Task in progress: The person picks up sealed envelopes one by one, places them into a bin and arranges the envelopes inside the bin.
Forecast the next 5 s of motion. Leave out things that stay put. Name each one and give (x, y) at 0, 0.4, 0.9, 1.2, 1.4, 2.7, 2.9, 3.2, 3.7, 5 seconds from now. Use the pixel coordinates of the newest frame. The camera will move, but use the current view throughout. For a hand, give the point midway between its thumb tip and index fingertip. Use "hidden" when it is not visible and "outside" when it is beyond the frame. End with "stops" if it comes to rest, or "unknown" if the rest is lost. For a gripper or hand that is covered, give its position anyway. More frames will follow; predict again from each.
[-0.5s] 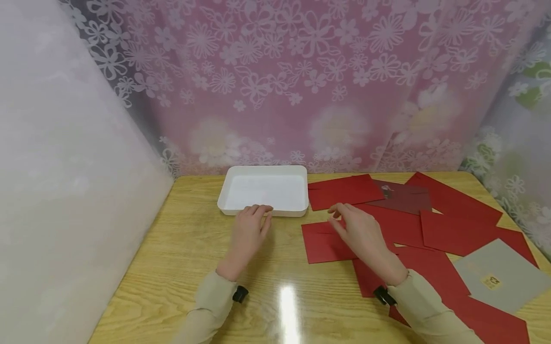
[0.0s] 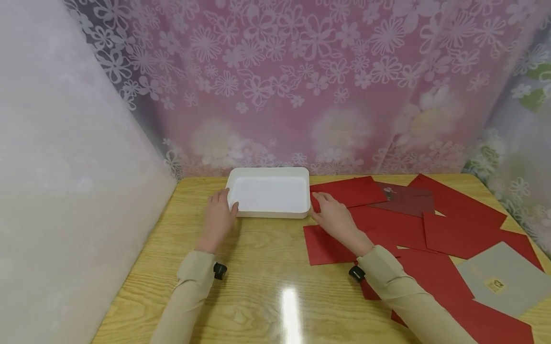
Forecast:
white plastic tray: (268, 192) (267, 192) (267, 192) (266, 194) (265, 195) (263, 209) (264, 212) (266, 216) (267, 219) (275, 229)
red envelope: (348, 243) (348, 243) (348, 243) (348, 243) (348, 243) (356, 245) (357, 246) (359, 247) (360, 248) (366, 251)
left hand: (239, 197) (232, 200) (233, 200) (232, 202) (231, 202) (226, 217) (225, 220) (226, 224) (228, 229) (234, 239)
right hand: (317, 203) (309, 203) (309, 202) (308, 205) (307, 207) (309, 226) (310, 229) (312, 233) (316, 236) (325, 247)

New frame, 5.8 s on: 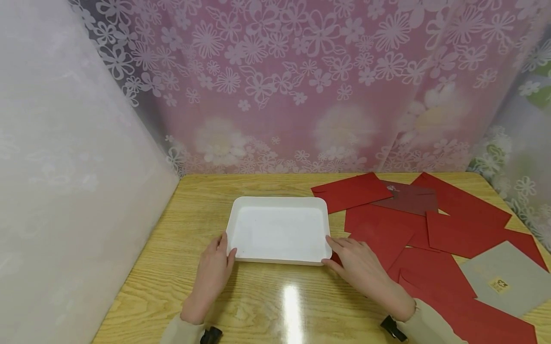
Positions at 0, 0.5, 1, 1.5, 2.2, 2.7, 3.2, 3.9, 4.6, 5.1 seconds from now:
red envelope: (371, 251) (371, 251) (371, 251) (371, 251) (371, 251) (376, 250) (381, 239) (371, 204) (324, 196) (286, 216)
left hand: (237, 241) (256, 251) (250, 253) stops
right hand: (331, 249) (330, 249) (330, 249) (341, 237) (369, 229) (376, 233) (386, 218) (386, 188) (335, 182) (305, 202)

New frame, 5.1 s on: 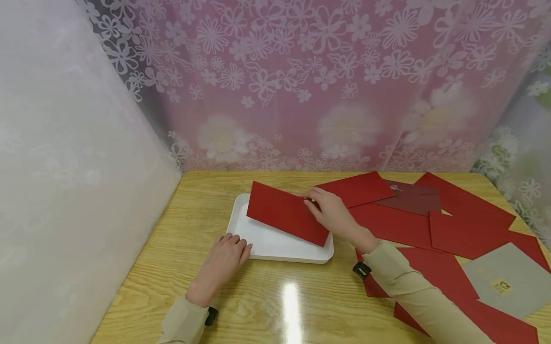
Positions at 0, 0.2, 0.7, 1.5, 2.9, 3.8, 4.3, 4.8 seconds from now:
red envelope: (288, 214) (287, 222) (285, 232) (282, 238) stops
red envelope: (469, 317) (469, 317) (469, 317) (469, 317) (469, 317) (469, 317) (465, 316) (452, 302)
right hand: (308, 201) (304, 207) (302, 216) (306, 223) (409, 236) (451, 298) (449, 297) (442, 279)

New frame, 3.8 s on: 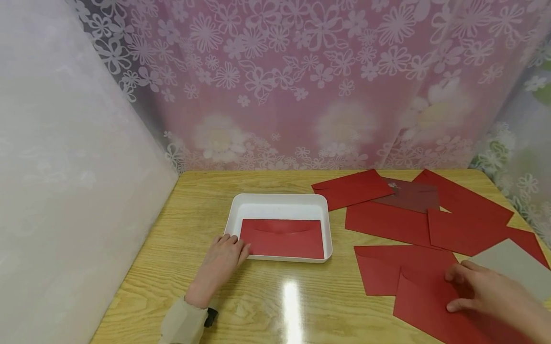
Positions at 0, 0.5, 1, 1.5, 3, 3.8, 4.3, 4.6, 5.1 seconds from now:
red envelope: (465, 314) (464, 314) (451, 301) (432, 279) (328, 208) (288, 216) (284, 230) (282, 237) (281, 238)
right hand: (450, 296) (448, 295) (441, 277) (424, 252) (336, 183) (298, 195) (292, 211) (294, 219) (301, 220)

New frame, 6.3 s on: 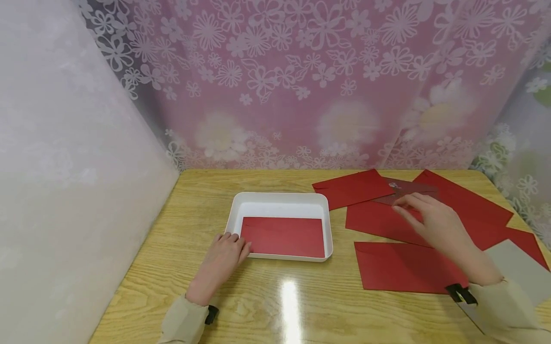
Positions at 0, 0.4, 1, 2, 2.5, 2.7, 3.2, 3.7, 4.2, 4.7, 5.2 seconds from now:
red envelope: (481, 236) (481, 236) (481, 236) (472, 231) (456, 225) (445, 220) (424, 220) (396, 216) (344, 207) (300, 204) (287, 226)
right hand: (398, 212) (423, 216) (467, 223) (453, 221) (448, 206) (442, 203) (411, 196) (380, 196) (339, 185) (307, 186) (285, 204)

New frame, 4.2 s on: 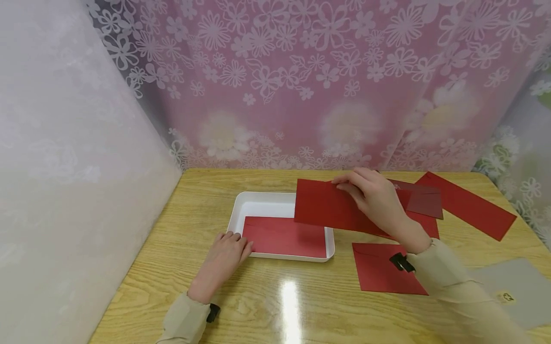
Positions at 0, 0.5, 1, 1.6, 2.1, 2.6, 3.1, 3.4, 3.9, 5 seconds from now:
red envelope: (347, 207) (303, 204) (289, 225) (286, 234) stops
red envelope: (355, 189) (355, 189) (355, 189) (355, 189) (355, 189) (355, 189) (356, 190) (359, 192) (366, 199) (375, 218)
right hand: (342, 185) (310, 186) (288, 203) (293, 217) (314, 204) (350, 194) (361, 205) (364, 207) (370, 217) (378, 241)

